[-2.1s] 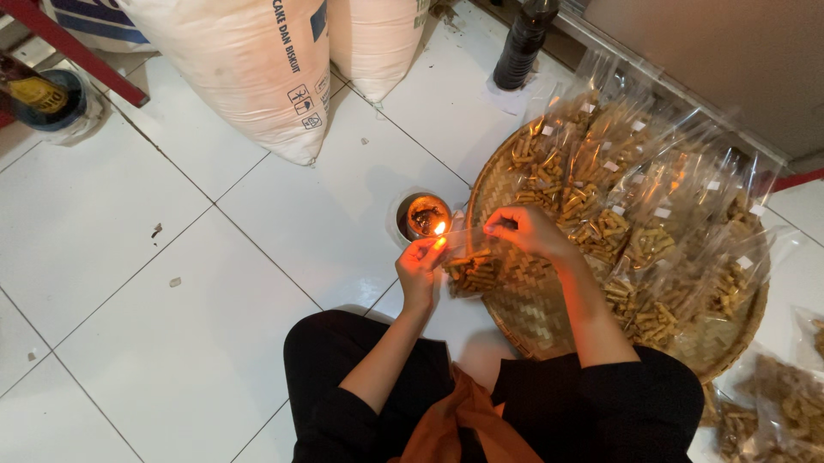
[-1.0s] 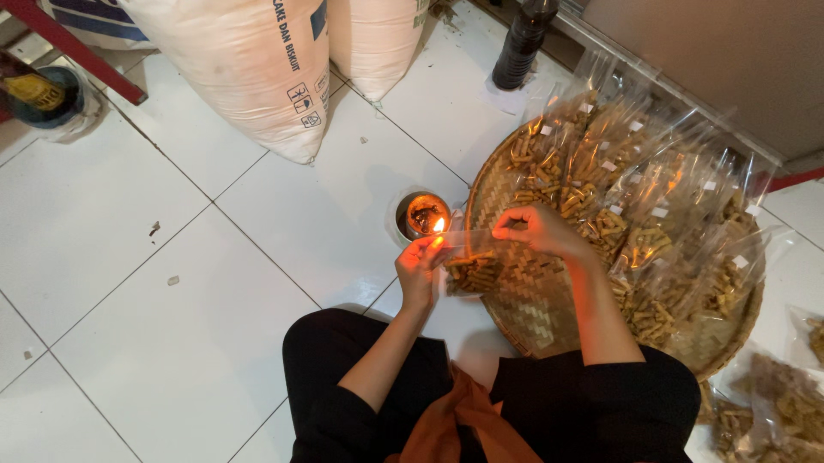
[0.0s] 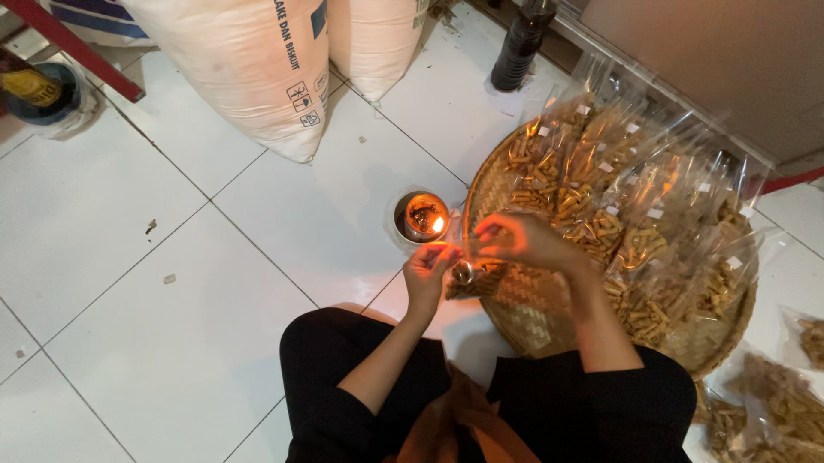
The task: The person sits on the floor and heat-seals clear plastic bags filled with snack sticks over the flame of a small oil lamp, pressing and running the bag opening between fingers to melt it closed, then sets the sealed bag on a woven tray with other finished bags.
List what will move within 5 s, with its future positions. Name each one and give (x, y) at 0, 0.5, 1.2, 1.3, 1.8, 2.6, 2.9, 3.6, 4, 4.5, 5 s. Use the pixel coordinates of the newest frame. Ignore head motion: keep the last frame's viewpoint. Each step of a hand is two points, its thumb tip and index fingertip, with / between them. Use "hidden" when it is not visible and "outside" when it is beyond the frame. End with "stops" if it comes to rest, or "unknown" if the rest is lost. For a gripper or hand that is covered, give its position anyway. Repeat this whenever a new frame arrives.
clear bag of snack sticks: (648, 318) (648, 318) (648, 318) (648, 318) (647, 314) (536, 309) (488, 286) (474, 280) (470, 297) (462, 296) (465, 280)
left hand: (450, 252)/(450, 249) (457, 255)/(458, 251) (460, 257)/(457, 248) (459, 256)/(457, 248) (463, 258)/(462, 258) (495, 328)/(493, 262) (481, 307)/(482, 268) (474, 300)/(460, 275) (469, 287)/(464, 261) (455, 273)/(450, 276) (444, 260)/(451, 252)
right hand: (486, 256)/(482, 235) (508, 254)/(507, 249) (773, 337)/(779, 349) (774, 329)/(780, 342) (675, 254)/(679, 255) (599, 277)/(593, 262) (566, 223)/(547, 220) (486, 301)/(477, 262) (478, 295)/(484, 287) (477, 263)/(460, 265) (479, 240)/(464, 240)

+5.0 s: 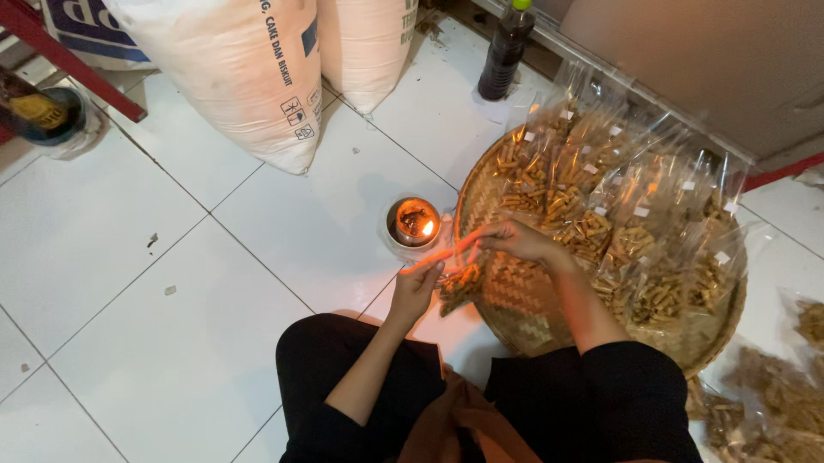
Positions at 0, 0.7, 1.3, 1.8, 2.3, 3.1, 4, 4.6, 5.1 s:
clear bag of snack sticks: (460, 283) (463, 285) (463, 286) (462, 288) (448, 283) (443, 282) (445, 284) stops
left hand: (440, 266)/(447, 258) (448, 267)/(435, 258) (443, 263)/(442, 257) (442, 258)/(443, 255) (431, 251)/(433, 249) (423, 246)/(425, 243) (423, 251)/(425, 251) (427, 257)/(425, 256) (426, 262)/(420, 269)
right hand: (474, 245)/(459, 246) (488, 254)/(462, 255) (478, 258)/(452, 258) (453, 255)/(452, 250) (441, 248)/(438, 246) (438, 240)/(437, 243) (444, 238)/(441, 236) (447, 236)/(441, 241) (439, 237)/(435, 242)

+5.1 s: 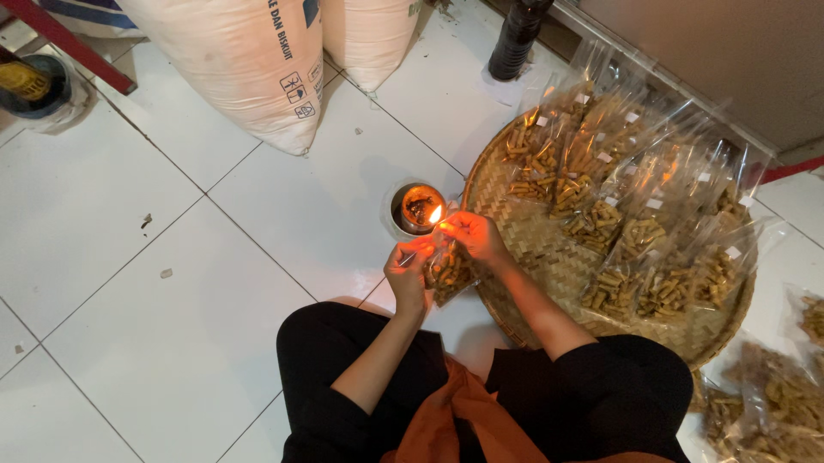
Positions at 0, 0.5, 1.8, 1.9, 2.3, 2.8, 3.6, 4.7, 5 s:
clear bag of snack sticks: (449, 271) (446, 268) (461, 269) (462, 269) (466, 268) (460, 278) (454, 272) stops
left hand: (427, 247)/(421, 254) (426, 246)/(421, 248) (449, 244)/(443, 245) (450, 245)/(445, 245) (453, 251)/(449, 250) (441, 256)/(442, 247) (428, 251)/(428, 251) (433, 260)/(434, 258) (433, 263)/(433, 262)
right hand: (442, 223)/(438, 228) (445, 223)/(439, 225) (482, 232)/(473, 221) (485, 233)/(478, 221) (479, 233)/(478, 230) (463, 237)/(456, 225) (445, 226)/(448, 225) (445, 226)/(440, 225) (447, 227)/(439, 229)

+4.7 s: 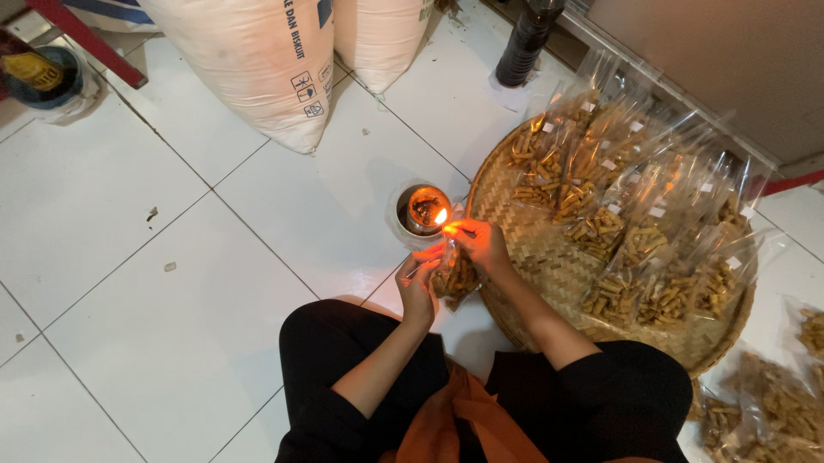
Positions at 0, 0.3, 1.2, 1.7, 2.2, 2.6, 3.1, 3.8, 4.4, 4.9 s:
clear bag of snack sticks: (455, 275) (455, 275) (461, 281) (461, 278) (462, 276) (469, 269) (466, 263) stops
left hand: (434, 262)/(435, 260) (434, 265)/(435, 264) (443, 264)/(447, 262) (436, 249)/(438, 246) (440, 245)/(444, 242) (439, 243)/(439, 241) stops
right hand: (448, 228)/(443, 227) (449, 229)/(441, 232) (480, 226)/(478, 232) (467, 235)/(465, 238) (486, 207)/(484, 205) (466, 229)/(464, 233) (468, 222)/(465, 223) (472, 216)/(468, 216) (477, 215)/(474, 216) (481, 219)/(478, 218)

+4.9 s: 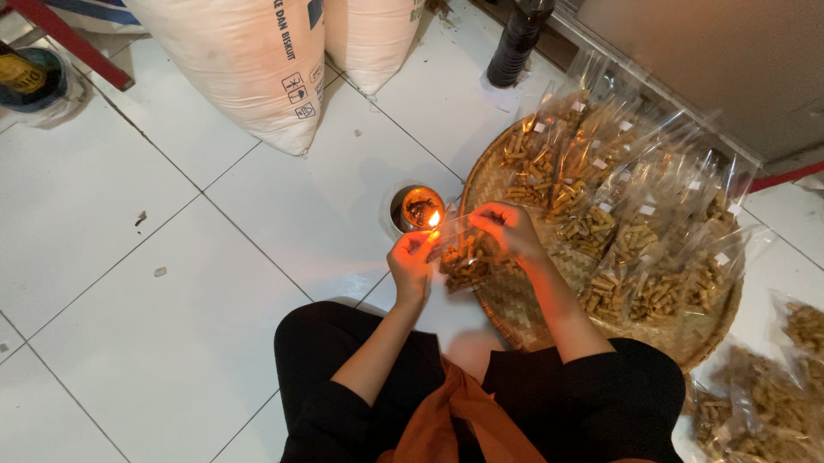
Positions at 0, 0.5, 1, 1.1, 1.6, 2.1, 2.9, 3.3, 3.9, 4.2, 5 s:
clear bag of snack sticks: (466, 261) (469, 261) (467, 260) (468, 260) (471, 260) (474, 261) (475, 262) (476, 263) (470, 277) (482, 271) hidden
left hand: (431, 237)/(432, 236) (430, 238)/(433, 237) (428, 236)/(429, 236) (429, 236)/(430, 235) (431, 235)/(432, 235) (433, 236)/(434, 236) (432, 236)/(436, 235) (432, 238)/(438, 236) (456, 262)/(456, 255) (455, 259)/(456, 254) (462, 260)/(457, 247)
right hand: (475, 219)/(471, 218) (476, 216)/(474, 214) (478, 219)/(474, 219) (479, 220)/(475, 219) (486, 219)/(480, 217) (492, 223)/(489, 225) (495, 224)/(493, 226) (498, 225)/(496, 228) (461, 267)/(459, 239) (487, 247)/(487, 246) outside

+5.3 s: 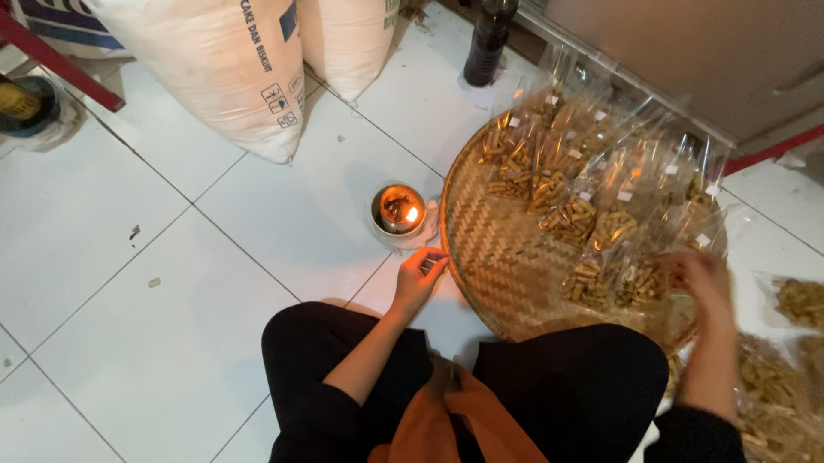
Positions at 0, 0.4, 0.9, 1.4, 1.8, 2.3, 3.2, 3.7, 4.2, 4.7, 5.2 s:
clear bag of snack sticks: (587, 280) (587, 280) (543, 237) (440, 253) (439, 253) (434, 252) (438, 266) (432, 279) (439, 268) (445, 264) (446, 264)
left hand: (445, 261)/(445, 257) (442, 271)/(442, 262) (477, 292)/(466, 231) (461, 276)/(425, 228) (447, 283)/(406, 221) (439, 262)/(428, 238) (442, 258)/(438, 246) (425, 256)/(427, 255) (420, 250)/(435, 249) (413, 246)/(427, 248) (425, 242)/(412, 250)
right hand: (679, 242)/(688, 238) (614, 228)/(632, 209) (570, 248)/(557, 237) (473, 255)/(497, 174) (457, 277)/(454, 247) (447, 265)/(451, 246) (453, 252)/(452, 237) (447, 254)/(444, 255) (464, 231)/(454, 246) (468, 234)/(457, 239) (463, 235)/(451, 235)

